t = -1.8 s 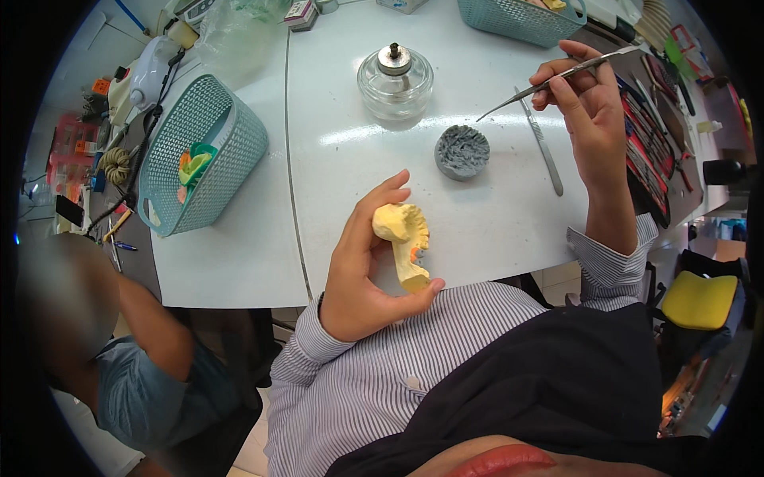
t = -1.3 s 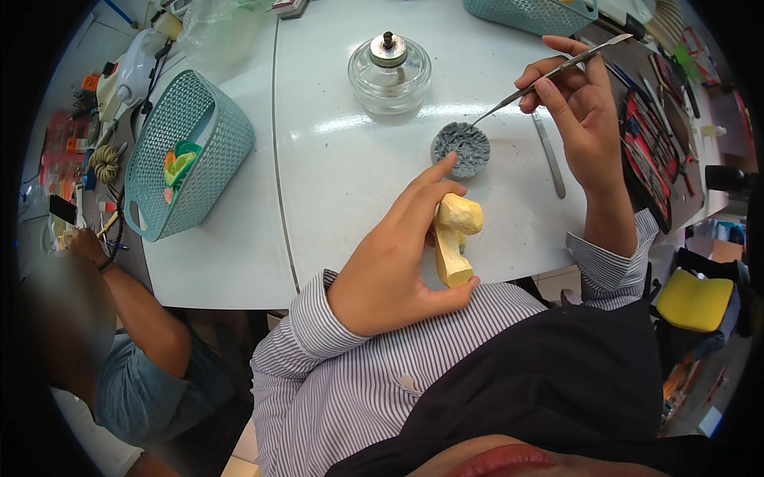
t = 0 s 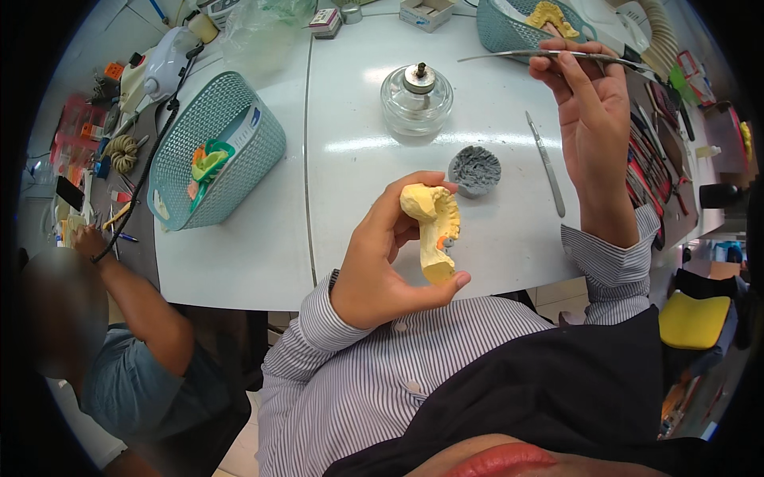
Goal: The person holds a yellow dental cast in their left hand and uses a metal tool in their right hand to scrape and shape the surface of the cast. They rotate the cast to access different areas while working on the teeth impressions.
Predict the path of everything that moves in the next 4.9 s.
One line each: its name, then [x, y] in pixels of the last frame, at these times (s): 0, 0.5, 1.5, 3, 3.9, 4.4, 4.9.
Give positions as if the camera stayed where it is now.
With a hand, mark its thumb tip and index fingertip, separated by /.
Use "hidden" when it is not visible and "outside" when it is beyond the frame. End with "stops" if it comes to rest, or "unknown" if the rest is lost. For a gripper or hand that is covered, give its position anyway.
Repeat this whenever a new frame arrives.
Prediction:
yellow dental cast: [436, 227] [398, 215] [410, 228] [419, 219] [411, 220] [404, 224] [402, 223]
double-ended metal wax carver: [559, 54] [525, 37] [550, 160] [533, 233] [535, 234] [526, 261] [526, 258]
left hand: [463, 284]/[441, 178] [436, 267]/[381, 153] [448, 280]/[390, 173] [450, 273]/[388, 146] [449, 277]/[388, 152] [444, 279]/[383, 164] [443, 278]/[382, 164]
right hand: [571, 59]/[572, 46] [525, 39]/[531, 24] [592, 162]/[594, 109] [546, 242]/[553, 206] [543, 255]/[554, 228] [540, 287]/[529, 269] [531, 273]/[527, 257]

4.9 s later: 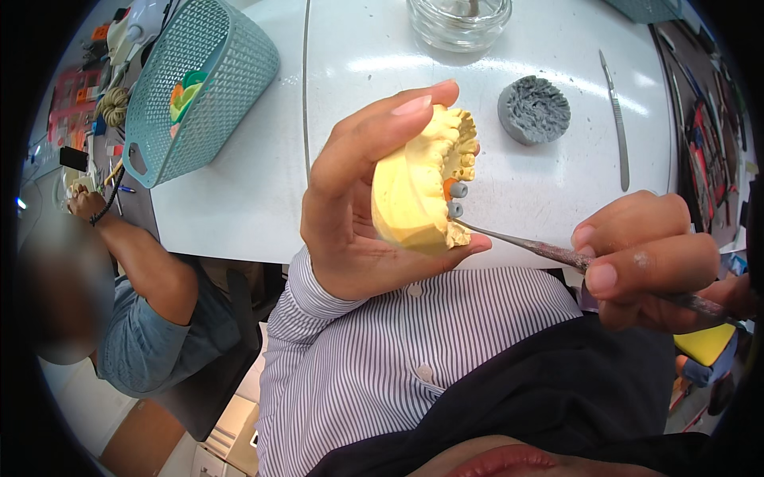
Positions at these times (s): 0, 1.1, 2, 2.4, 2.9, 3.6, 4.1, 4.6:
yellow dental cast: [424, 179] [406, 147] [502, 223] [512, 222] [512, 219] [443, 148] [442, 162] [458, 183]
double-ended metal wax carver: [591, 265] [633, 29] [669, 73] [664, 70] [658, 68] outside [689, 53] [623, 259]
left hand: [473, 250]/[391, 90] [446, 273]/[324, 56] [494, 293]/[525, 169] [508, 290]/[535, 171] [513, 290]/[529, 155] [458, 252]/[406, 64] [452, 262]/[395, 60] [455, 271]/[444, 89]
right hand: [588, 280]/[598, 275] [651, 48]/[649, 35] [680, 79]/[676, 54] unknown

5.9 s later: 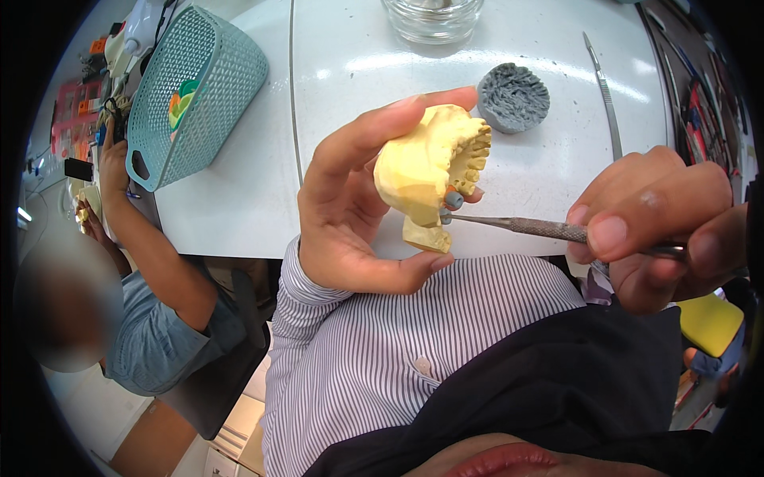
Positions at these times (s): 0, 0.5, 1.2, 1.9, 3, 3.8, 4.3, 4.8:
yellow dental cast: [430, 171] [425, 172] [428, 192] [431, 212] [381, 165] [392, 153] [409, 145] [429, 148]
double-ended metal wax carver: [591, 235] [585, 230] [583, 222] [681, 44] outside [654, 77] [636, 47] [625, 48]

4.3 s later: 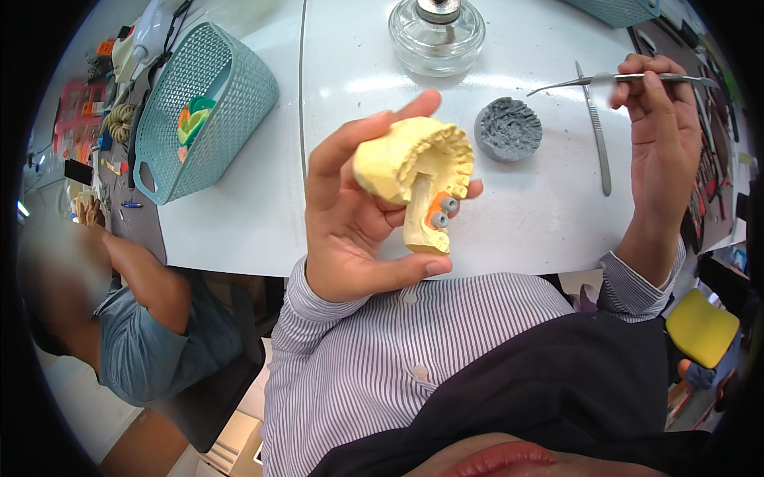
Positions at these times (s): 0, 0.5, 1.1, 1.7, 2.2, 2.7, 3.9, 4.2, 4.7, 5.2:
yellow dental cast: [423, 176] [440, 179] [458, 182] [455, 183] [453, 185] [444, 184] [440, 175] [443, 169] stops
double-ended metal wax carver: [627, 78] [616, 79] [622, 163] [584, 240] [579, 253] [580, 274] [566, 279] [570, 273] [554, 271] [549, 262]
right hand: [661, 85]/[647, 64] [637, 79]/[624, 64] [688, 163]/[689, 143] [651, 264]/[679, 245] [634, 281]/[662, 267] [619, 317]/[646, 293] [605, 315]/[637, 302] [608, 315]/[643, 306] [600, 309]/[633, 305] [592, 308]/[629, 308]

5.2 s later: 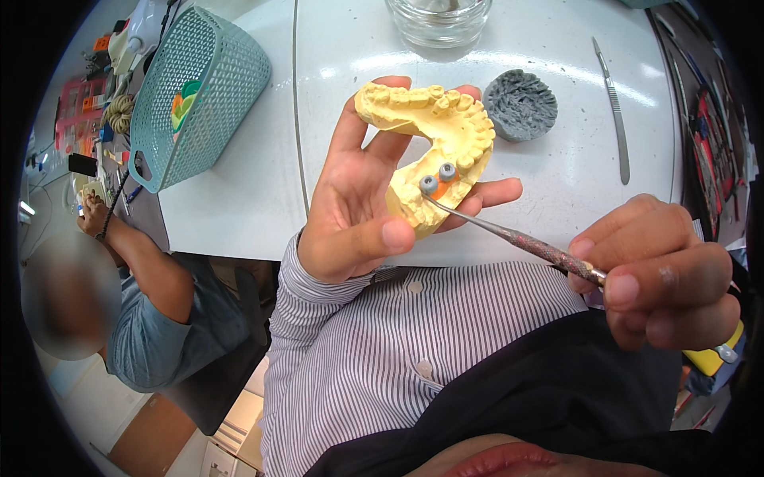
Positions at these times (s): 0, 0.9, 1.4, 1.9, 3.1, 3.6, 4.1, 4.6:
yellow dental cast: [442, 145] [428, 144] [415, 139] [438, 156] [463, 144] [456, 139] stops
double-ended metal wax carver: [563, 260] [665, 105] [609, 25] [631, 26] [647, 56] [633, 216] [613, 230] [611, 229]
left hand: [408, 220]/[399, 67] [394, 202]/[400, 69] [403, 224]/[384, 64] [387, 217]/[428, 88] [415, 180]/[458, 88] [409, 196]/[452, 84] [417, 198]/[448, 87] [415, 200]/[448, 83]
right hand: [608, 317]/[651, 325] [719, 194]/[732, 164] [647, 72]/[635, 34] [674, 59]/[662, 34] [688, 60]/[675, 47] [683, 271]/[725, 269] [659, 273]/[699, 282] [655, 275]/[695, 284]

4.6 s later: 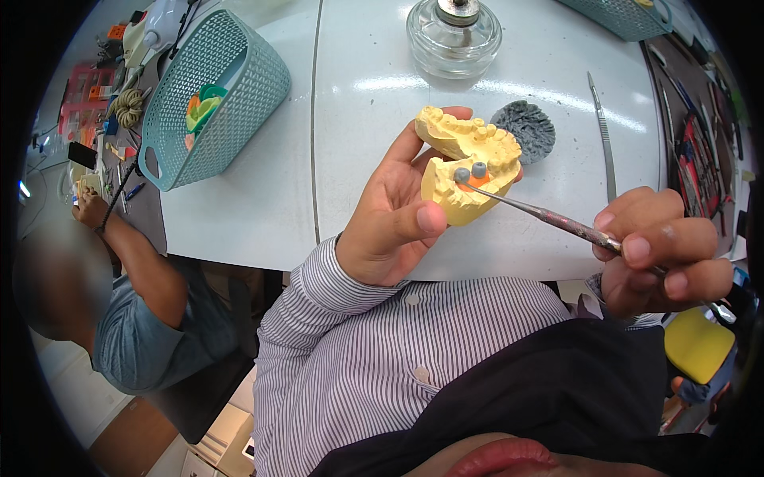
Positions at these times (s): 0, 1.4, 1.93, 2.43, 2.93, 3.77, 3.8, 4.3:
yellow dental cast: [469, 163] hidden [465, 168] [464, 169] [463, 165] [489, 202] [491, 205] [495, 209]
double-ended metal wax carver: [597, 238] [601, 241] [601, 241] [613, 235] [651, 124] [593, 193] [593, 194] [575, 204]
right hand: [635, 273]/[669, 277] [638, 273]/[674, 283] [639, 274]/[673, 283] [657, 268]/[686, 271] [700, 185]/[708, 161] [540, 252]/[541, 217] [536, 253]/[535, 219] [515, 257]/[514, 236]

